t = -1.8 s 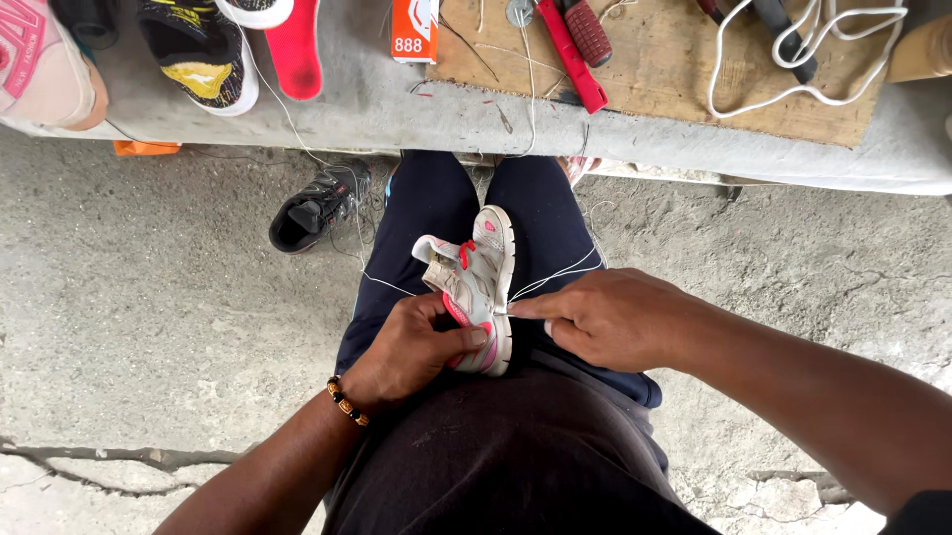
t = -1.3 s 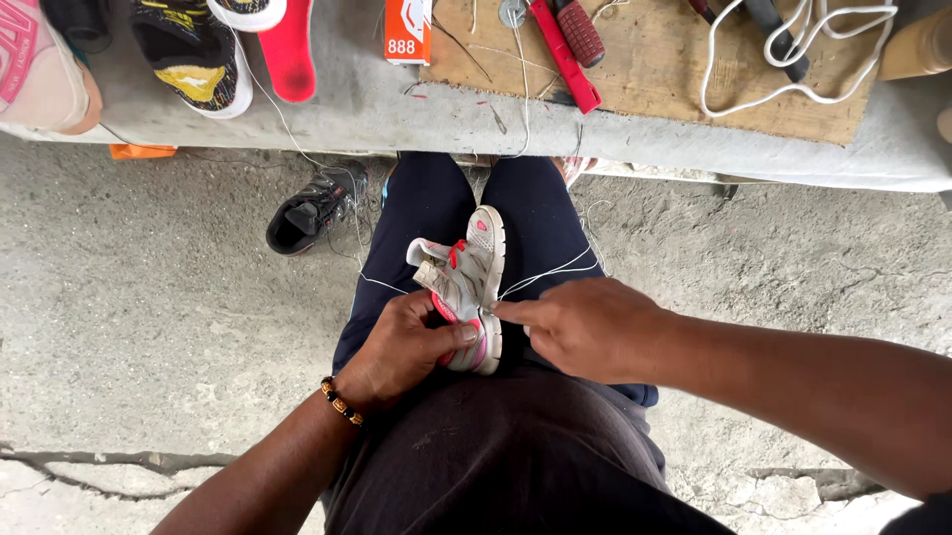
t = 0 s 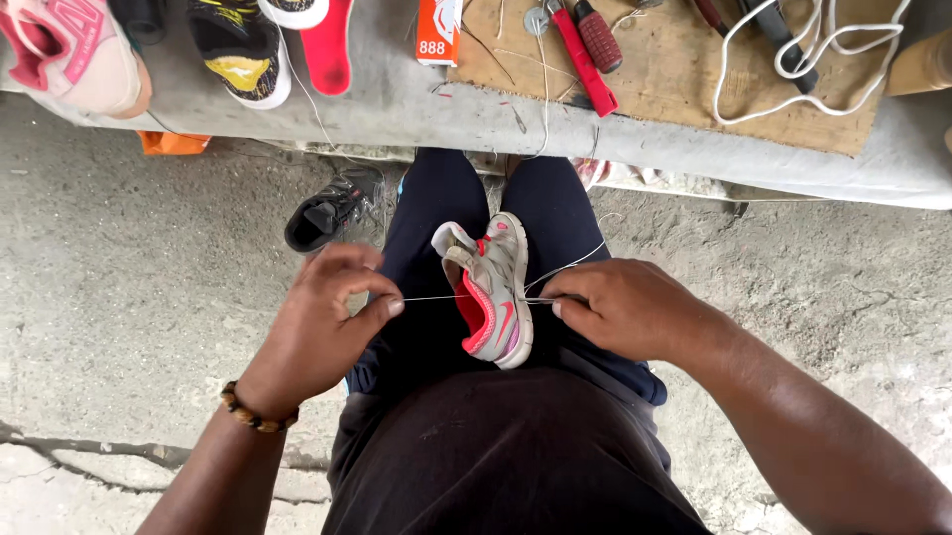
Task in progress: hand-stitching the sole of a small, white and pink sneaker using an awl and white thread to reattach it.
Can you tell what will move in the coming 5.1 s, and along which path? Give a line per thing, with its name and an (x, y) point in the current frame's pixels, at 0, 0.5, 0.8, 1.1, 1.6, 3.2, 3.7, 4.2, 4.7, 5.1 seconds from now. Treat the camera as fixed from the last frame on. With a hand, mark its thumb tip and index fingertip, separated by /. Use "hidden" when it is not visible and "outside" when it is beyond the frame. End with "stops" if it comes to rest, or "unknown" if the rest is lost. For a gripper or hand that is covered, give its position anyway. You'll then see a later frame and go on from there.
stitching awl: (547, 300) (536, 303) (551, 304) (571, 294) (596, 303) hidden (548, 289) (566, 304) (565, 305) (623, 273)
white stitching thread: (428, 299) (391, 278) (398, 277) (551, 292) (550, 291) (557, 283) (536, 287) (529, 289) (527, 290) (563, 287)
left hand: (394, 303)/(395, 294) (471, 311)/(491, 305) (473, 323)/(492, 319) (479, 319)/(490, 319) (499, 333)/(459, 337) (411, 284)/(382, 308) (450, 321)/(455, 304) (447, 307)/(427, 302) (385, 285)/(353, 313) (499, 325)/(494, 314)
right hand: (558, 305)/(543, 300) (523, 312)/(533, 309) (518, 314)/(567, 320) (523, 315)/(595, 318) (596, 283)/(574, 316) unknown

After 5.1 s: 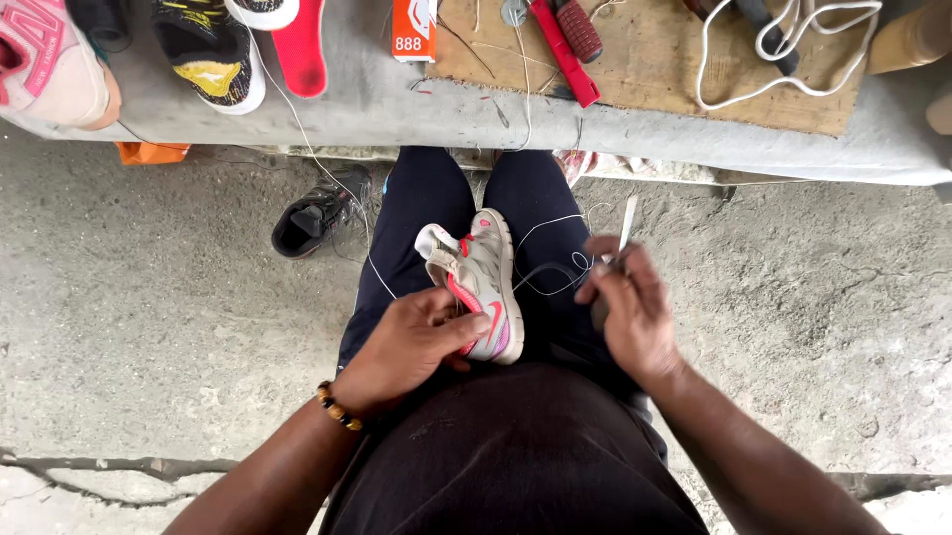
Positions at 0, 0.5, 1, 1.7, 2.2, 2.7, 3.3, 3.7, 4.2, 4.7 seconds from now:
stitching awl: (614, 265) (576, 290) (552, 310) (546, 307) (544, 301) (522, 299) (509, 298) (501, 297) (541, 298) (539, 300)
white stitching thread: (553, 282) (552, 261) (552, 261) (552, 261) (552, 261) (552, 261) (552, 261) (552, 261) (419, 283) (449, 303)
left hand: (492, 323)/(487, 312) (494, 316)/(489, 307) (496, 317)/(489, 305) (492, 321)/(486, 311) (490, 319)/(484, 314) (482, 320)/(480, 321) (482, 314)/(478, 313) (485, 315)/(480, 316) (385, 287)/(371, 311) (434, 305)/(432, 298)
right hand: (606, 261)/(596, 240) (596, 313)/(571, 288) (565, 324)/(534, 293) (569, 316)/(534, 300) (560, 306)/(527, 299) (558, 308)/(516, 297) (542, 313)/(505, 300) (527, 307)/(499, 300) (552, 302)/(538, 297) (548, 305)/(535, 300)

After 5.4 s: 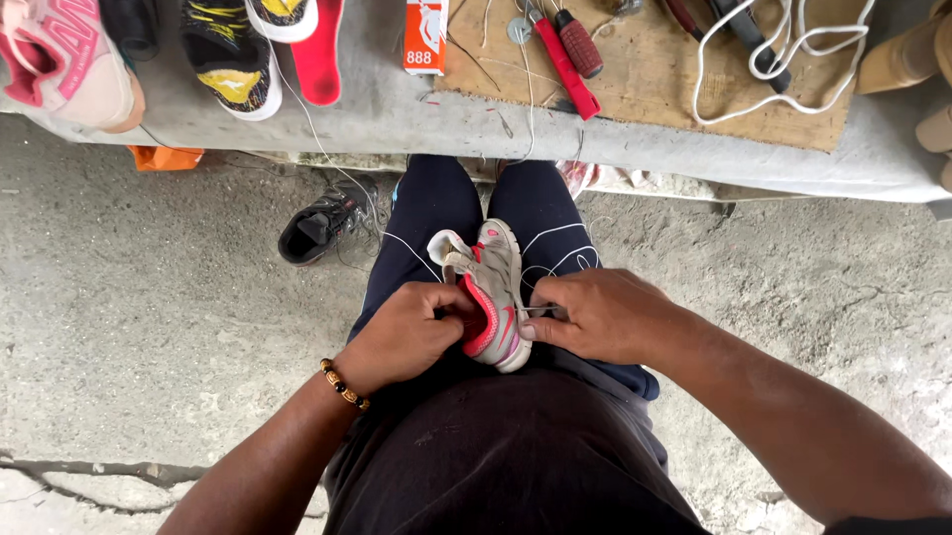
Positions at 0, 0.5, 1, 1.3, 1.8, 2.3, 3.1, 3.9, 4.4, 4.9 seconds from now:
stitching awl: (544, 309) (568, 294) (587, 311) (549, 305) (551, 301) (561, 307) (558, 306) (866, 257) (555, 290) (563, 304)
white stitching thread: (543, 270) (549, 280) (547, 284) (532, 283) (535, 284) (540, 273) (535, 278) (573, 260) (527, 293) (523, 294)
left hand: (464, 327)/(489, 321) (479, 316)/(492, 310) (481, 317)/(458, 329) (387, 280)/(364, 304) (384, 274)/(363, 299) (402, 277)/(382, 297) (448, 299)/(435, 306) (441, 313)/(417, 330) (450, 320)/(447, 319) (454, 319)/(440, 302)
right hand: (526, 326)/(544, 320) (524, 327)/(586, 321) (582, 295)/(564, 328) (552, 313)/(538, 308) (561, 301)/(543, 298) (574, 313)/(551, 314) (568, 308)/(557, 305) (938, 190)/(860, 153) (546, 307)/(550, 316) (491, 333)/(533, 314)

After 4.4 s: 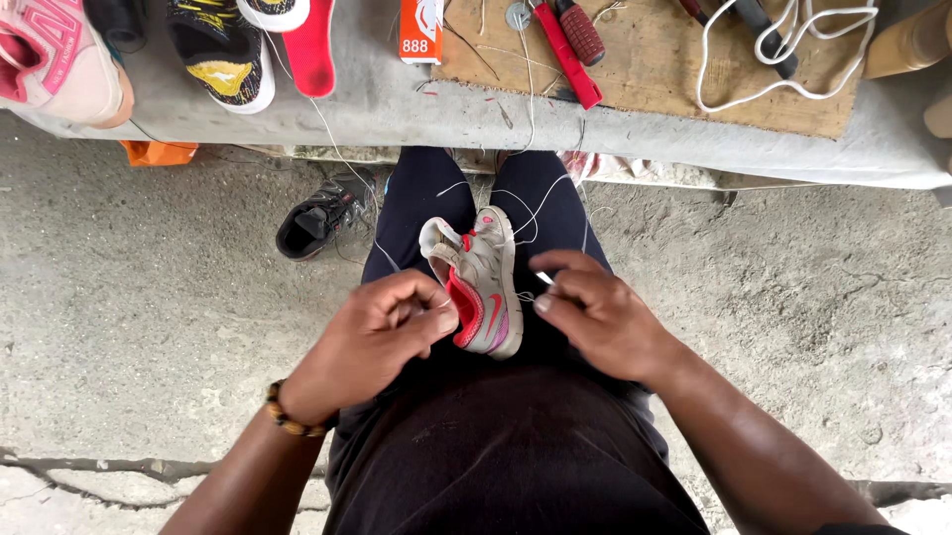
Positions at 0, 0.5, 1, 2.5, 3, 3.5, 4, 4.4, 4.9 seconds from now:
stitching awl: (555, 285) (564, 299) (561, 300) (561, 327) (556, 326) (556, 316) (547, 314) (536, 317) (532, 318)
white stitching thread: (527, 290) (523, 290) (521, 288) (554, 258) stops
left hand: (448, 318)/(445, 317) (453, 316)/(439, 298) (393, 289)/(358, 315) (499, 325)/(503, 309) (502, 328)/(502, 317) (501, 326)/(497, 321) (490, 330)/(488, 328) (488, 329)/(491, 321) (485, 325)/(488, 314)
right hand: (546, 303)/(550, 312) (491, 330)/(533, 309) (489, 331)/(534, 320) (570, 337)/(540, 308) (577, 331)/(544, 315) (569, 329)/(533, 314) (564, 320)/(526, 305) (551, 326)/(512, 312) (540, 329)/(515, 315)

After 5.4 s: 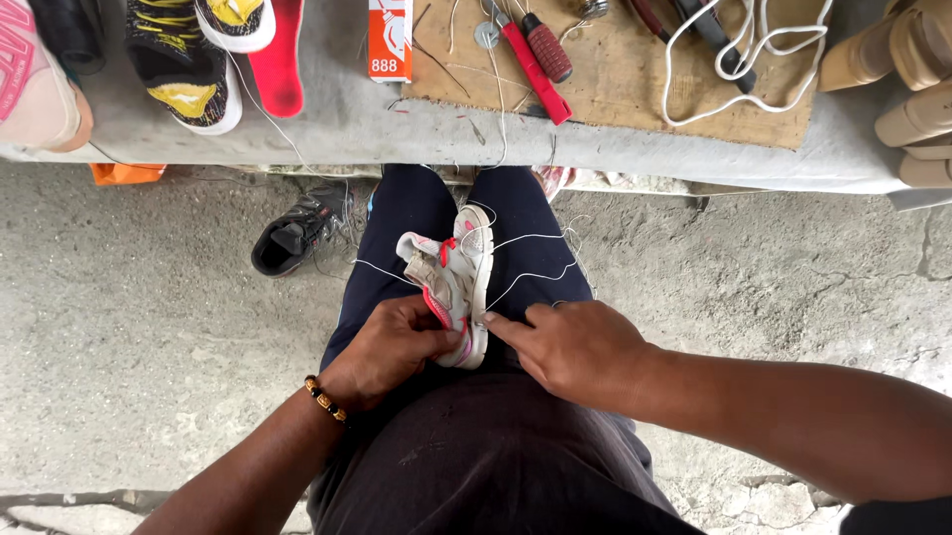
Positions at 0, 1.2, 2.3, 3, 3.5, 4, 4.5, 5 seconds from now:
stitching awl: (492, 322) (522, 319) (524, 324) (574, 321) (526, 312) (527, 313) (537, 317) (631, 315)
white stitching thread: (525, 275) (518, 289) (525, 283) (528, 305) (505, 299) (509, 302) (514, 303) (537, 289)
left hand: (467, 338)/(467, 330) (440, 329)/(443, 323) (447, 343)/(475, 333) (454, 329)/(438, 342) (351, 297)/(329, 312) (389, 312)/(383, 286) (405, 318)/(402, 295) (401, 315)/(397, 311)
right hand: (520, 343)/(488, 323) (538, 322)/(520, 321) (494, 339)/(537, 330) (571, 290)/(553, 332) (532, 319)/(515, 307) (532, 313)/(511, 306) (545, 321)/(530, 314) (627, 293)/(587, 285)

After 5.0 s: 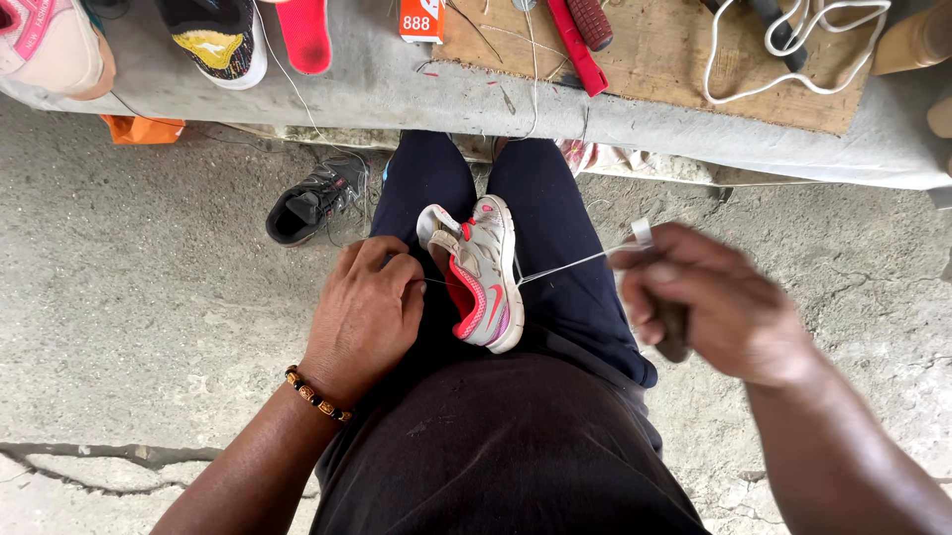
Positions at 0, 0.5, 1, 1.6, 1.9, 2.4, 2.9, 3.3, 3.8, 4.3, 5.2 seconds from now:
stitching awl: (663, 297) (603, 288) (558, 282) (578, 280) (575, 275) (626, 267) (572, 308) (568, 311) (568, 310) (561, 302) (520, 301)
white stitching thread: (565, 266) (578, 250) (534, 255) (532, 263) (532, 274) (556, 257) (558, 264) stops
left hand: (421, 287)/(417, 282) (415, 289)/(411, 284) (440, 304)/(425, 325) (455, 309)/(439, 296) (441, 303)/(405, 317) (496, 326)/(489, 312) (497, 315)/(493, 313) (496, 315)/(494, 309) (494, 317)/(495, 308) (490, 323)/(495, 315) (487, 324)/(484, 321)

